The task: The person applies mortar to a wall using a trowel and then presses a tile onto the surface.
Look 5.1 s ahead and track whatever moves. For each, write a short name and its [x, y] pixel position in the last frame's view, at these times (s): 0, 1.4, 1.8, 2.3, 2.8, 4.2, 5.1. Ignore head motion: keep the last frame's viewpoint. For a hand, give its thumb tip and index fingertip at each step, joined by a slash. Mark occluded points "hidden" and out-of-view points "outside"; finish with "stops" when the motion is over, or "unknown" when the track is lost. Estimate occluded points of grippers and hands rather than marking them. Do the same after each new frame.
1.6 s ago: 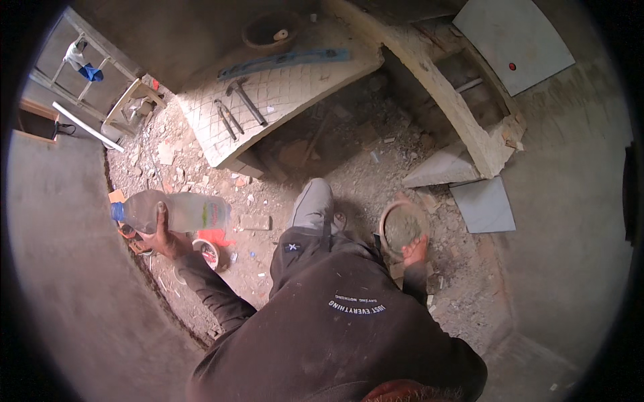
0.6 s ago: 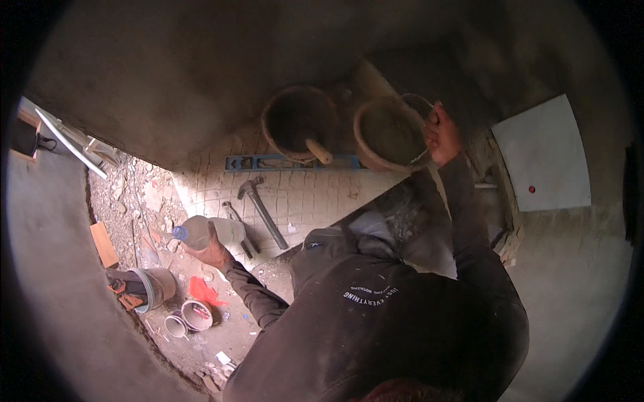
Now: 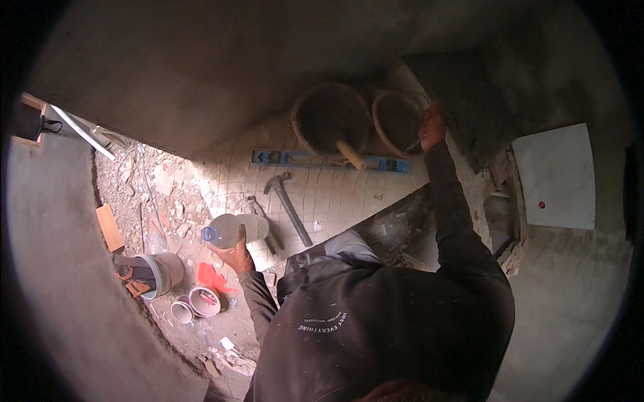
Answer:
clear plastic water bottle with blue cap: [236, 229] [291, 247] [421, 158] [487, 131] [487, 119] [459, 90] [395, 197]
left hand: [242, 229]/[210, 232] [284, 243]/[242, 214] [451, 167]/[438, 121] [489, 143]/[482, 109] [489, 125]/[478, 101] [491, 88]/[479, 70] [320, 208]/[277, 214]
right hand: [435, 102]/[427, 110] [408, 203]/[408, 199] [454, 213]/[448, 211] [489, 194]/[484, 192] [493, 180]/[486, 180] [503, 178]/[497, 177] [435, 168]/[434, 167]

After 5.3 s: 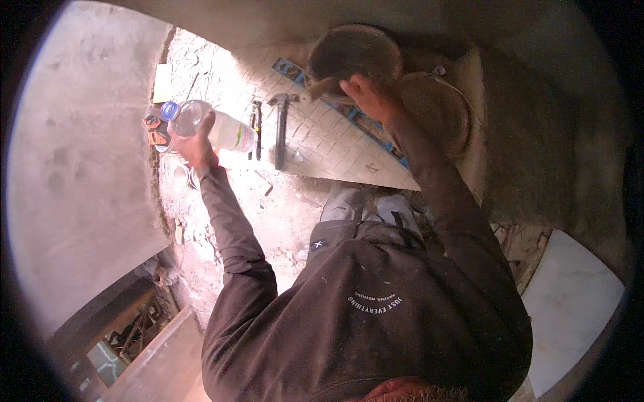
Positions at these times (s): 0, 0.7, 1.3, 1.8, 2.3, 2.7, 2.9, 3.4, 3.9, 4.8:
clear plastic water bottle with blue cap: [211, 127] [232, 71] [240, 71] [266, 63] [266, 63] [266, 63] [266, 63] [266, 63] [266, 63] [244, 66]
trowel with wooden handle: [332, 81] [380, 90] [546, 143] [568, 143] [560, 158] [549, 135] [546, 134] [541, 127] [552, 141] [548, 205]
left hand: [212, 115]/[181, 111] [223, 68]/[207, 66] [212, 96]/[203, 98] [345, 187]/[342, 178] [460, 184]/[456, 189] [472, 176]/[468, 178] [470, 178]/[466, 181] [464, 172]/[463, 177] [221, 127]/[207, 127] [255, 82]/[235, 76]
right hand: [344, 90]/[353, 92] [389, 117]/[395, 113] [548, 160]/[546, 159] [569, 148]/[568, 156] [566, 152]/[564, 168] [554, 132]/[554, 149] [552, 131]/[552, 148] [543, 130]/[543, 141] [553, 146]/[548, 154] [549, 206]/[544, 215]

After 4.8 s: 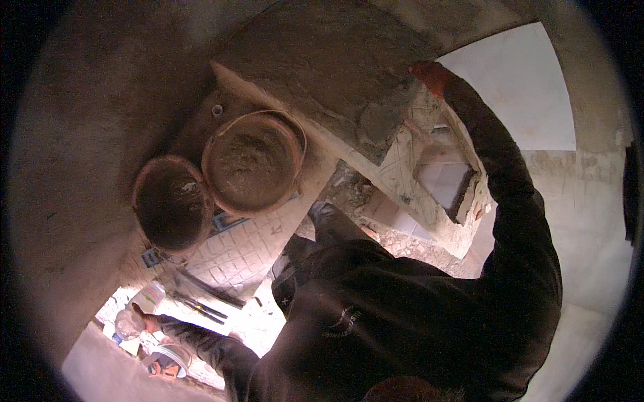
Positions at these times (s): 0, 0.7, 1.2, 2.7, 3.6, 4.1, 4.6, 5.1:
clear plastic water bottle with blue cap: [139, 310] [148, 311] [420, 54] [428, 184] [266, 325] [274, 320] [269, 335] [268, 322]
trowel with wooden handle: [406, 68] [426, 86] [458, 85] [409, 83] [366, 32] [344, 12] [339, 18] [311, 35]
left hand: [154, 283]/[142, 295] [134, 262]/[104, 273] [308, 101]/[289, 50] [196, 286]/[146, 298] [214, 338]/[202, 349] [231, 348]/[223, 356] [241, 351]/[233, 365] [236, 337]/[220, 347]
right hand: [408, 69]/[414, 77] [426, 90]/[428, 98] [467, 96]/[463, 102] [412, 82]/[414, 84] [369, 29]/[370, 40] [341, 12]/[351, 20] [338, 13]/[355, 24] [310, 31]/[330, 37]

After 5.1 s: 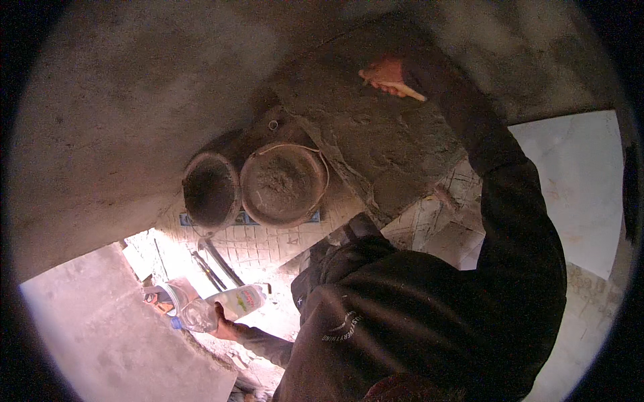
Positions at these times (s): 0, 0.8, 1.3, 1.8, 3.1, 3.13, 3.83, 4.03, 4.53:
clear plastic water bottle with blue cap: [221, 308] [197, 293] outside hidden [186, 283] [190, 288] [198, 288] [200, 283] [185, 298]
trowel with wooden handle: [358, 78] [429, 106] [435, 182] [438, 196] [388, 92] [396, 106] [432, 162] [470, 144] [314, 182]
left hand: [218, 305]/[204, 307] [195, 284]/[168, 280] unknown
right hand: [358, 74]/[378, 83] [435, 128]/[446, 129] [446, 195]/[445, 188] [452, 213]/[445, 206] [401, 103]/[411, 111] [403, 112]/[413, 117] [444, 172]/[449, 169] [475, 157]/[477, 149] [342, 202]/[349, 190]

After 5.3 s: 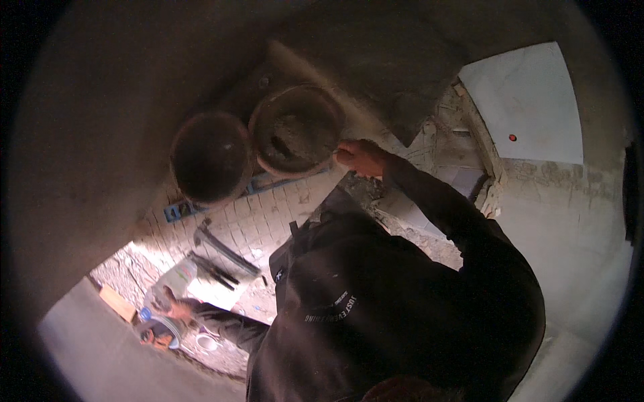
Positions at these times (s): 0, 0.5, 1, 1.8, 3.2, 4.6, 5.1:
trowel with wooden handle: [320, 144] [412, 73] [413, 48] [386, 51] [387, 11] [474, 79] [462, 72]
left hand: [166, 288]/[154, 299] [171, 289]/[164, 295] [161, 302]/[156, 316] [153, 302]/[144, 314] [153, 291]/[142, 301] unknown
right hand: [336, 155]/[337, 159] [414, 84]/[419, 75] [423, 59]/[427, 63] [405, 71]/[401, 66] [395, 14]/[386, 13] [478, 79]/[480, 89] [460, 75]/[461, 78]

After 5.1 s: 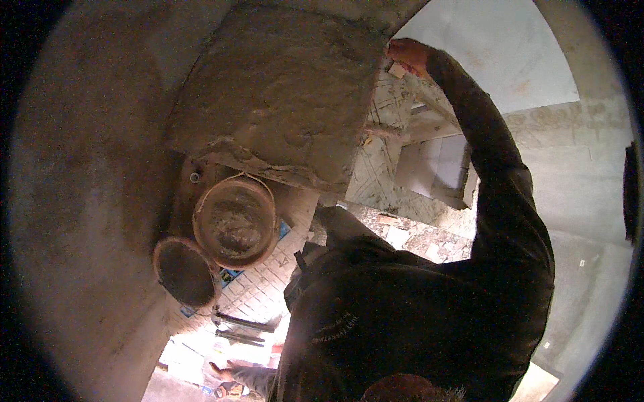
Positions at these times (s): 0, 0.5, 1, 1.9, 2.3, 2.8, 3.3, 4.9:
clear plastic water bottle with blue cap: hidden hidden hidden hidden hidden [210, 384] [207, 383] [193, 356]
trowel with wooden handle: [386, 50] [383, 66] [387, 71] [368, 123] [346, 113] [367, 101] [375, 60] [248, 211]
right hand: [385, 56]/[390, 58] [383, 77]/[392, 82] [398, 89]/[391, 83] [383, 134]/[383, 120] [361, 118]/[362, 108] [372, 110]/[367, 92] [374, 66]/[369, 50] [276, 217]/[265, 198]

